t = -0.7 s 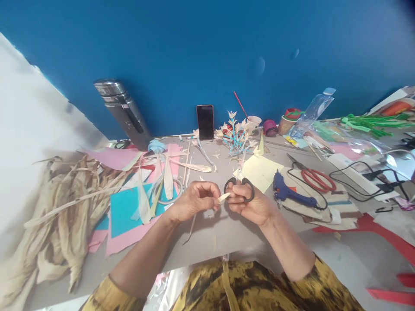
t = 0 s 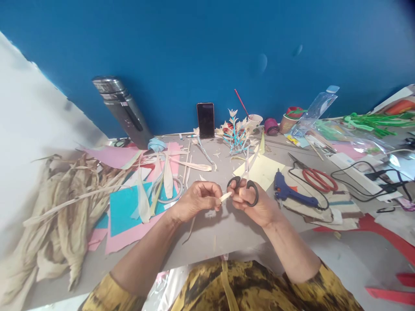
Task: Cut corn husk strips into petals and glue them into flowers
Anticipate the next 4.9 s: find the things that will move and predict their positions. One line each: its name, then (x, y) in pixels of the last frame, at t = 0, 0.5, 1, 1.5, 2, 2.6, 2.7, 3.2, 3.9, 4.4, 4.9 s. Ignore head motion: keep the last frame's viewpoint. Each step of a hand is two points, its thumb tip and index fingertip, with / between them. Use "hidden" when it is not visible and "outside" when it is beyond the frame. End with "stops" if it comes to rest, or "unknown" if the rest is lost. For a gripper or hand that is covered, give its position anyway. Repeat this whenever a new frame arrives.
black-handled scissors: (244, 182) (245, 178) (243, 170) (244, 166) (226, 176) (222, 197) (222, 196) (224, 198) (223, 202) (230, 208) (236, 212)
small corn husk petal piece: (225, 197) (227, 194) (222, 188) (219, 173) (206, 176) (210, 178) (210, 178) (212, 178) (212, 179) (209, 179) (212, 190)
left hand: (223, 205)/(219, 205) (220, 196)/(218, 197) (221, 194)/(215, 190) (211, 181)/(210, 183) (210, 180)/(207, 184) (211, 183)/(209, 184) (212, 183)/(209, 185) (213, 182)/(209, 184) (216, 187)/(211, 188) (208, 183)/(205, 184) (212, 193)/(208, 192)
right hand: (236, 193)/(233, 190) (231, 190)/(232, 186) (228, 182)/(231, 178) (224, 175)/(230, 173) (212, 183)/(218, 186) (221, 205)/(227, 220) (219, 204)/(229, 220) (219, 206)/(232, 220) (217, 210)/(230, 225) (226, 216)/(240, 233) (233, 229)/(248, 230)

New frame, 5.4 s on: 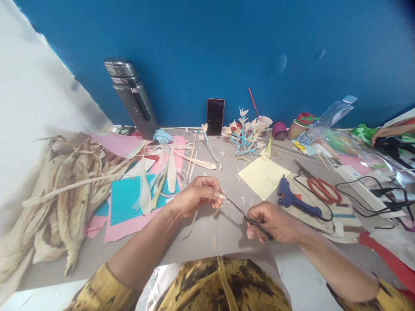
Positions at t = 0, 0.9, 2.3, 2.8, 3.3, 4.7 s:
black-handled scissors: (247, 219) (247, 216) (256, 186) (252, 183) (248, 182) (231, 204)
small corn husk petal piece: (220, 196) (224, 191) (230, 193) (227, 186) (224, 182) (218, 182)
long thin corn husk strip: (193, 225) (193, 225) (194, 225) (190, 230) (188, 232) (190, 228)
left hand: (220, 198)/(216, 196) (223, 192)/(216, 192) (220, 195)/(222, 193) (227, 190)/(225, 190) (227, 188)/(224, 186) (221, 186)/(215, 189)
right hand: (242, 236)/(259, 237) (246, 233)/(257, 238) (235, 194)/(239, 190) (232, 186)/(237, 185) (226, 184)/(232, 185) (227, 213)/(234, 224)

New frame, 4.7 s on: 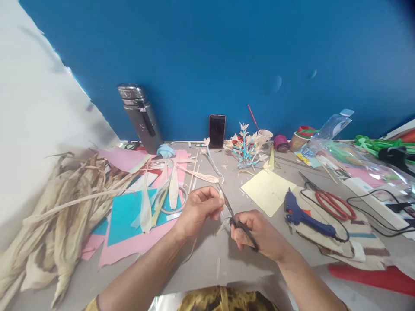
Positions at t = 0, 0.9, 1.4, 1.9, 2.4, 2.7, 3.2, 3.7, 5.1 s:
black-handled scissors: (235, 221) (234, 222) (235, 222) (235, 224) (234, 223) (233, 222) (233, 223) (233, 221) (248, 192)
left hand: (225, 201)/(218, 205) (224, 201)/(216, 206) (224, 200)/(218, 203) (221, 199)/(216, 202) (220, 199)/(215, 201) (220, 200)/(216, 203) (219, 201)/(215, 204) (222, 201)/(217, 204) (231, 202)/(227, 202)
right hand: (232, 232)/(239, 244) (227, 233)/(241, 243) (228, 236)/(242, 244) (227, 238)/(244, 244) (229, 234)/(241, 250) (224, 234)/(243, 245) (225, 234)/(242, 246) (228, 229)/(242, 247) (230, 199)/(235, 203)

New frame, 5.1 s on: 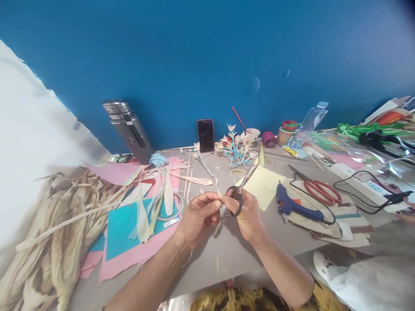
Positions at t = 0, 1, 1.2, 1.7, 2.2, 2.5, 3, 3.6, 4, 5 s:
black-handled scissors: (238, 190) (243, 193) (243, 195) (247, 191) (249, 193) (238, 200) (235, 203) (234, 196) (231, 208) (237, 229)
small corn husk petal piece: (220, 198) (227, 206) (227, 210) (229, 207) (224, 201) (206, 184) (198, 179) (200, 181) (202, 193) (208, 208)
long thin corn husk strip: (191, 254) (192, 254) (192, 255) (191, 255) (192, 254) (191, 245) (193, 238) (193, 242) (189, 245) (191, 247)
left hand: (222, 201)/(220, 201) (228, 206)/(224, 206) (228, 208)/(224, 210) (228, 209)/(224, 212) (224, 203)/(221, 209) (206, 189)/(203, 193) (199, 187)/(195, 186) (200, 187)/(196, 188) (200, 195)/(197, 197) (206, 209)/(204, 207)
right hand: (222, 198)/(228, 202) (228, 205)/(231, 200) (228, 207)/(231, 202) (241, 199)/(237, 199) (237, 205)/(237, 202) (236, 209)/(243, 206) (236, 213)/(244, 207) (227, 209)/(241, 207) (235, 218)/(223, 223) (240, 249)/(246, 248)

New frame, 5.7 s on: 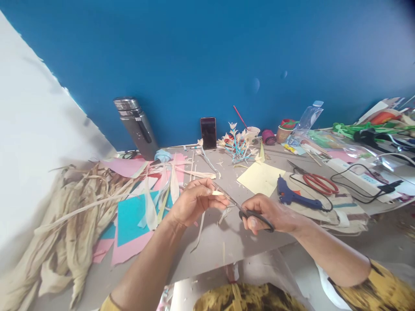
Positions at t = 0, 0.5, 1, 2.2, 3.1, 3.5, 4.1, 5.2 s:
black-handled scissors: (244, 213) (244, 213) (245, 213) (248, 200) (242, 194) (242, 190) (243, 197) (246, 202)
small corn husk petal piece: (217, 194) (218, 194) (218, 194) (219, 182) (212, 175) (212, 179) (217, 185) (219, 188)
left hand: (214, 195)/(213, 193) (215, 194)/(212, 193) (215, 195)/(212, 193) (216, 184)/(212, 186) (213, 179)/(209, 182) (213, 183)/(208, 184) (216, 186)/(211, 188) (219, 188)/(214, 189)
right hand: (248, 224)/(253, 230) (246, 225)/(254, 230) (245, 226)/(255, 231) (242, 210)/(258, 211) (243, 207)/(252, 202) (243, 200)/(255, 202) (256, 206)/(244, 213) (255, 213)/(248, 216)

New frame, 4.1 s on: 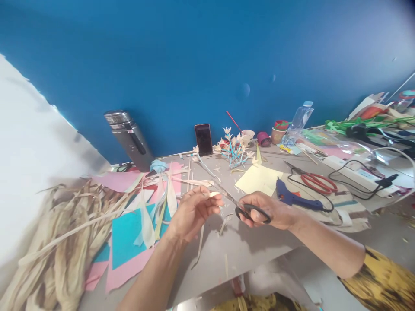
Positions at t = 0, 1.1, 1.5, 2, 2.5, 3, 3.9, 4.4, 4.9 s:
black-handled scissors: (241, 207) (244, 212) (245, 212) (244, 211) (243, 198) (242, 200) (252, 208) hidden hidden
small corn husk petal piece: (214, 194) (217, 198) (217, 199) (217, 199) (207, 183) (201, 181) (215, 179) (213, 181) (211, 178)
long thin corn husk strip: (200, 244) (201, 244) (201, 243) (201, 243) (200, 241) (199, 242) (205, 234) (203, 230) (201, 234)
left hand: (213, 195)/(208, 198) (216, 198)/(211, 200) (216, 199)/(211, 200) (216, 199)/(211, 201) (206, 185)/(202, 191) (203, 185)/(199, 189) (218, 181)/(213, 184) (216, 183)/(214, 190) (212, 180)/(210, 185)
right hand: (255, 216)/(244, 222) (255, 222)/(248, 225) (255, 224)/(249, 225) (248, 221)/(251, 224) (245, 206)/(253, 204) (252, 203)/(252, 202) (216, 182)/(220, 183) (211, 183)/(215, 180) (218, 173)/(221, 179)

